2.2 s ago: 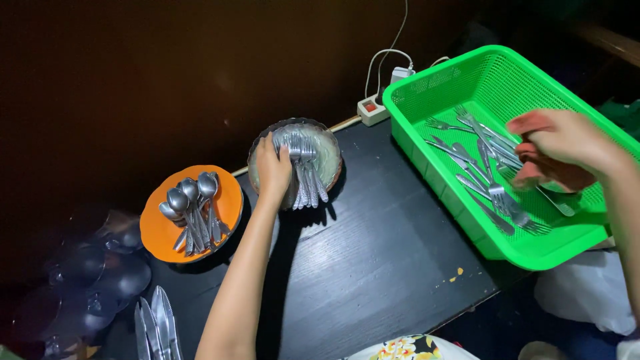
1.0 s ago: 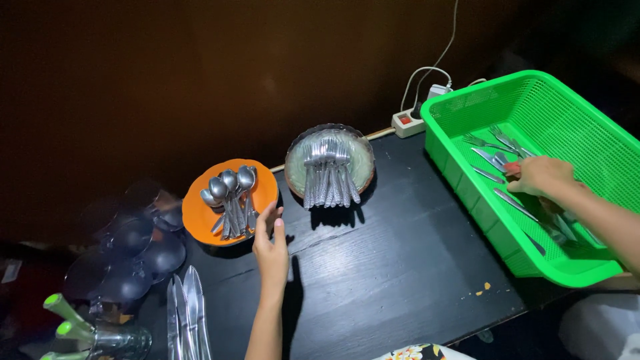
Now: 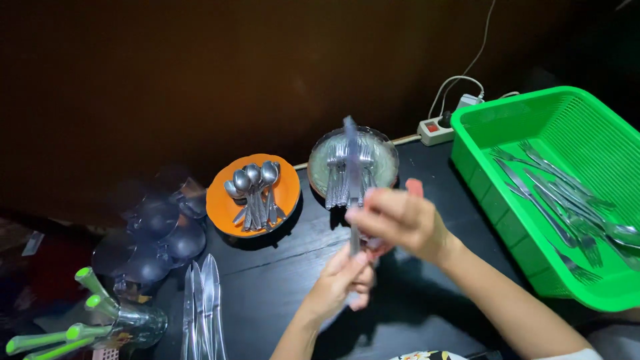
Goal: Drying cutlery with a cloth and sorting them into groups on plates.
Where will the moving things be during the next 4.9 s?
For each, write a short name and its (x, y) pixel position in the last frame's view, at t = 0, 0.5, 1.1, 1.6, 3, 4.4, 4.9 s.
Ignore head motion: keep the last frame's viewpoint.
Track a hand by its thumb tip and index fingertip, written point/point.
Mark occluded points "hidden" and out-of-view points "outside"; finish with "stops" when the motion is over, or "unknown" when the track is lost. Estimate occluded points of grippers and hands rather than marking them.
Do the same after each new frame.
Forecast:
red and green cloth: (395, 220) (396, 196) (374, 221) (367, 231) (431, 183) (364, 285) (601, 252)
steel table knife: (354, 190) (380, 214) (380, 207) (361, 230) (362, 197) (260, 264) (204, 309)
left hand: (362, 258)/(371, 264) (356, 251)/(356, 269) (355, 255)/(357, 265) (356, 247)/(356, 261) (344, 240)/(344, 259) (207, 245)/(215, 237) (207, 282)/(194, 274)
right hand: (370, 229)/(359, 213) (391, 181)/(378, 178) (380, 198)/(373, 201) (372, 203)/(366, 200) (449, 160)/(420, 159) (336, 286)/(348, 288) (606, 218)/(598, 242)

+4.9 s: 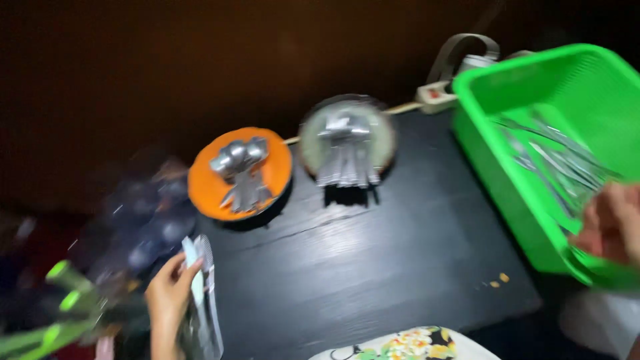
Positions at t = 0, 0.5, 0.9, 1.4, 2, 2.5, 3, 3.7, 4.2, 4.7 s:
red and green cloth: (603, 228) (605, 200) (567, 197) (579, 199) (580, 195) (604, 184) (391, 286) (362, 221) (375, 205) (362, 225)
steel table knife: (197, 290) (190, 259) (196, 287) (196, 287) (196, 287) (196, 287) (196, 287) hidden hidden hidden
steel fork: hidden hidden hidden hidden hidden (578, 184) (367, 231) (351, 215) (346, 210) (352, 229)
left hand: (198, 264)/(186, 257) (198, 254)/(186, 248) (256, 235)/(252, 224) (356, 213)/(360, 207) (375, 234)/(380, 231) (374, 230)/(378, 227) (348, 221)/(381, 208) (348, 229)/(350, 228) (338, 226)/(347, 233) (363, 246)/(367, 236)
right hand: (613, 193)/(601, 218) (568, 186)/(575, 173) (544, 185)/(561, 167) (547, 188)/(572, 175) (551, 182)/(581, 163) (569, 161)/(578, 149) (378, 270)/(374, 257) (345, 197)/(338, 189) (374, 198)/(355, 187) (359, 220)/(362, 199)

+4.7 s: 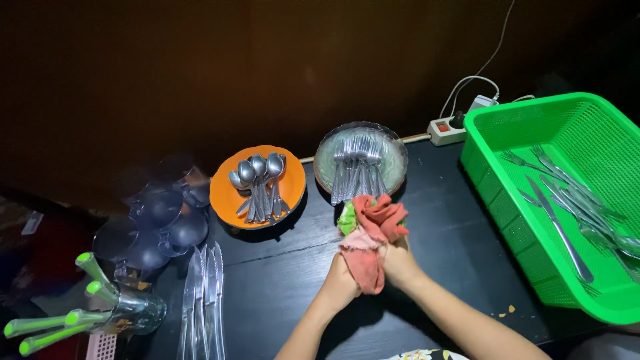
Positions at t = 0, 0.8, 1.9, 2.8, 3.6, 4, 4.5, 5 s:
red and green cloth: (370, 238) (369, 242) (420, 249) (529, 263) (594, 259) (553, 210) (372, 209) (369, 234)
steel fork: (362, 240) (363, 240) (427, 203) (325, 171) (352, 162) hidden hidden hidden
steel table knife: (560, 230) (560, 230) (560, 230) (560, 230) (546, 216) (591, 125) (381, 183) (391, 196)
left hand: (374, 255)/(378, 245) (372, 254)/(377, 248) (379, 233)/(380, 222) (330, 106)/(329, 109) (347, 124)/(348, 114) (384, 211)/(391, 201) (356, 231)/(366, 254) (363, 241)/(366, 252)
right hand: (368, 232)/(371, 213) (367, 215)/(362, 210) (415, 218)/(410, 216) (505, 231)/(494, 236) (552, 242)/(570, 232) (537, 185)/(538, 185) (379, 189)/(374, 184) (386, 202)/(382, 203)

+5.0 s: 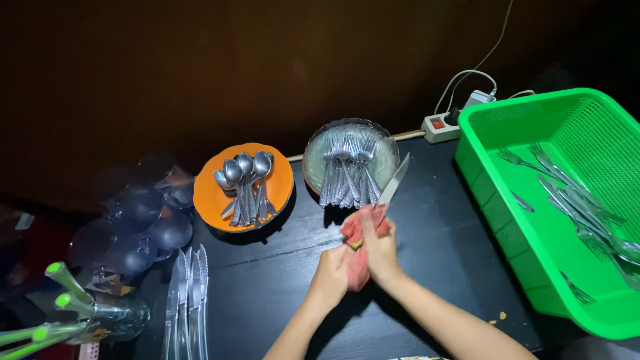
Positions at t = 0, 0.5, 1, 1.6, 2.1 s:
red and green cloth: (362, 240) (367, 235) (375, 224) (457, 183) (364, 242)
steel table knife: (382, 202) (385, 200) (383, 203) (400, 220) (365, 198)
left hand: (355, 248)/(359, 259) (359, 248)/(363, 254) (359, 252)/(363, 268) (363, 247)/(355, 272) (331, 226)/(331, 196)
right hand: (377, 208)/(374, 209) (379, 203)/(366, 215) (389, 194)/(379, 205) (484, 157)/(451, 170) (360, 215)/(355, 229)

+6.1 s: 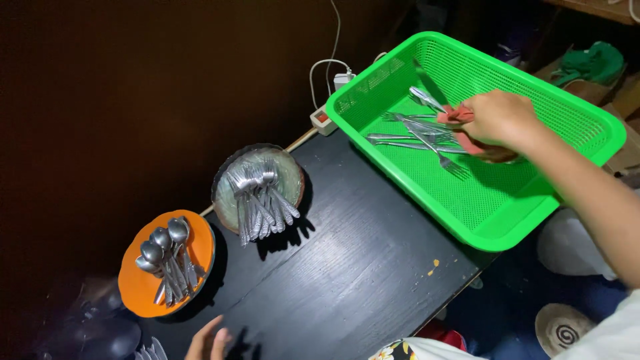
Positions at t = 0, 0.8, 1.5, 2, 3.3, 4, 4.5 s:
red and green cloth: (475, 135) (303, 220) (305, 224) (335, 244) (308, 283) (317, 253) (334, 203)
steel table knife: (440, 98) (195, 299) (241, 302) (209, 357) (234, 298) (247, 288) (256, 308)
left hand: (227, 328)/(227, 318) (287, 279)/(298, 282) (297, 284)/(305, 298) (277, 305)/(273, 318) (307, 310)/(300, 292) (295, 297)/(297, 309) (299, 303)/(306, 306)
right hand: (459, 129)/(456, 117) (301, 215)/(292, 210) (295, 218)/(288, 221) (316, 236)/(312, 243) (302, 263)/(304, 253) (317, 216)/(311, 218) (336, 179)/(326, 186)

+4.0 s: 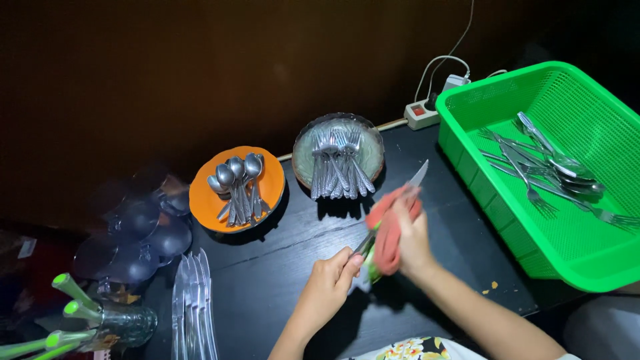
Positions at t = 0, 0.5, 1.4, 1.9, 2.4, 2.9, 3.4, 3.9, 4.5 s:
red and green cloth: (388, 230) (419, 193) (569, 168) outside (570, 175) (572, 190) (410, 252) (350, 199) (357, 225)
steel table knife: (388, 215) (371, 240) (142, 345) (198, 296) (188, 304) stops
steel spoon: hidden hidden hidden hidden hidden (562, 189) (359, 275) (338, 197) (350, 235)
left hand: (358, 259)/(352, 271) (358, 266)/(361, 272) (194, 328)/(187, 325) (194, 316)/(185, 314) (222, 294)/(222, 286) (281, 280)/(284, 273) (358, 260)/(372, 272) (336, 235)/(347, 226) (341, 257)/(350, 241)
right hand: (403, 197)/(392, 198) (432, 171)/(417, 174) unknown

